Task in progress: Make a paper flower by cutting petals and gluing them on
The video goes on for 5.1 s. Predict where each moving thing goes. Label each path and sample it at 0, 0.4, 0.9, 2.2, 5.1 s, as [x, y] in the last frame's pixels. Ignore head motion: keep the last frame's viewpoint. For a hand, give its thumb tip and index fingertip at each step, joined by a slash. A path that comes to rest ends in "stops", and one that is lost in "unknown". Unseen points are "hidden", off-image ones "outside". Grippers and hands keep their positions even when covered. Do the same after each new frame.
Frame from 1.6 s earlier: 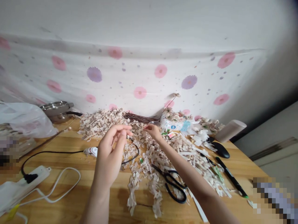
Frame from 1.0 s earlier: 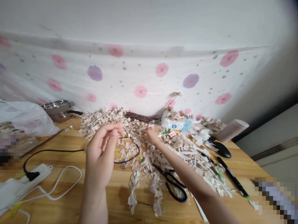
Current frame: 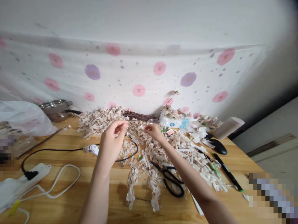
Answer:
small white paper petal: hidden hidden hidden [147, 131] [136, 116]
left hand: [127, 125]/[128, 123] [118, 125]/[121, 122] [127, 125]/[126, 122] [145, 138]/[146, 132] [127, 126]/[126, 121]
right hand: [143, 130]/[143, 128] [137, 137]/[137, 133] [142, 132]/[142, 129] [152, 136]/[149, 135] [138, 116]/[138, 114]

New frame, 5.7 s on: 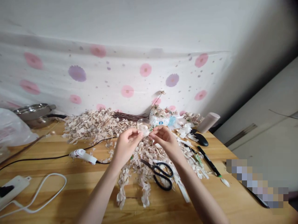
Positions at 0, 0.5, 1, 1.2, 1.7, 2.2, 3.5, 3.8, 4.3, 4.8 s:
small white paper petal: [145, 131] [147, 131] [142, 126] [141, 126] [140, 126] [140, 128] [140, 133] [139, 133] [142, 136] [142, 137]
black scissors: [157, 172] [157, 171] [173, 155] [159, 148] [148, 149] [150, 149] [158, 152] [158, 152] [159, 156] [160, 155]
left hand: [144, 133]/[142, 135] [147, 136]/[145, 132] [142, 130]/[140, 127] [141, 129]/[139, 128] [141, 129]/[139, 132] [142, 130]/[140, 134] [142, 137]/[139, 138] [143, 136]/[141, 137] [146, 138]/[143, 142] [146, 139]/[142, 142]
right hand: [152, 134]/[154, 132] [167, 179]/[161, 172] [165, 154]/[166, 156] [162, 153]/[148, 150] [150, 155]/[140, 155] [153, 155]/[144, 155] [159, 159]/[161, 163] [158, 159]/[160, 163] [163, 165]/[155, 163] [162, 164]/[160, 163]

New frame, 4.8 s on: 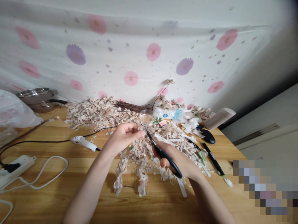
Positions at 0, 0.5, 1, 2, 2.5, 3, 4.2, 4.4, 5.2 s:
small white paper petal: [142, 129] [141, 130] [141, 129] [143, 132] [141, 131] [141, 132] [138, 136] [140, 136] [138, 131]
black scissors: [160, 151] [162, 150] [163, 150] [163, 154] [165, 151] [165, 153] [162, 153] [160, 144] [156, 154]
left hand: [146, 132]/[142, 136] [145, 134]/[142, 137] [144, 132]/[140, 135] [146, 137]/[142, 139] [144, 134]/[141, 134] [144, 135]/[142, 136] [141, 140]/[139, 142] [143, 138]/[142, 141] [140, 133]/[139, 132]
right hand: [161, 163]/[159, 159] [153, 160]/[164, 159] [161, 163]/[162, 159] [162, 164]/[162, 161] [154, 159]/[164, 162] [165, 167]/[165, 161] [155, 157]/[165, 163] [155, 146]/[162, 151] [155, 151]/[157, 150]

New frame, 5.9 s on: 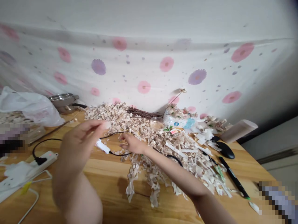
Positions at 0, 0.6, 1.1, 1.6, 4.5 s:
small white paper petal: [107, 124] [68, 124] [107, 119] [115, 119] [115, 121]
white hot glue gun: [102, 146] [106, 131] [140, 124] [142, 127] [140, 140]
left hand: [107, 127]/[107, 124] [68, 126]/[68, 124] [107, 119]/[108, 117] [114, 119]/[114, 118] [115, 121]/[114, 120]
right hand: [120, 147]/[120, 141] [105, 139]/[106, 138] [137, 134]/[138, 139] [139, 137]/[139, 140] [141, 141]/[139, 136]

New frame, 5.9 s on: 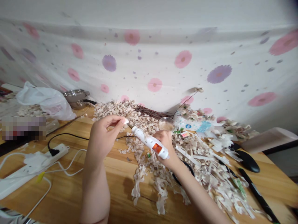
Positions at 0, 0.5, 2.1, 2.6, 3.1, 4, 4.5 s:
small white paper petal: [126, 121] [126, 121] hidden hidden [109, 121] [150, 135] [167, 141]
white hot glue gun: hidden [150, 142] [108, 139] stops
paper flower on a stem: [136, 193] [136, 193] [136, 193] [144, 197] [188, 183] [183, 157] [186, 145]

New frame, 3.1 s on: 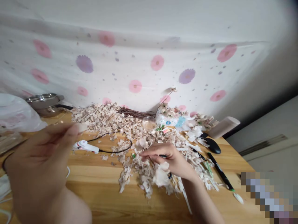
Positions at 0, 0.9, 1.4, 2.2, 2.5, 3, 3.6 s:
small white paper petal: [82, 128] [124, 137] [140, 140] [144, 142] stops
paper flower on a stem: [161, 175] [158, 152] [161, 141] [155, 145] [153, 146] [150, 147] [148, 148]
left hand: [76, 128]/[69, 123] [121, 136]/[122, 136] [136, 138]/[138, 138] [141, 142]/[143, 142] [141, 144]/[142, 145] stops
right hand: [148, 157]/[139, 156] [156, 150]/[155, 154] [153, 142]/[155, 145] [154, 142]/[154, 145] [152, 144]/[151, 146] [154, 143]/[150, 145] [153, 145]/[149, 146]

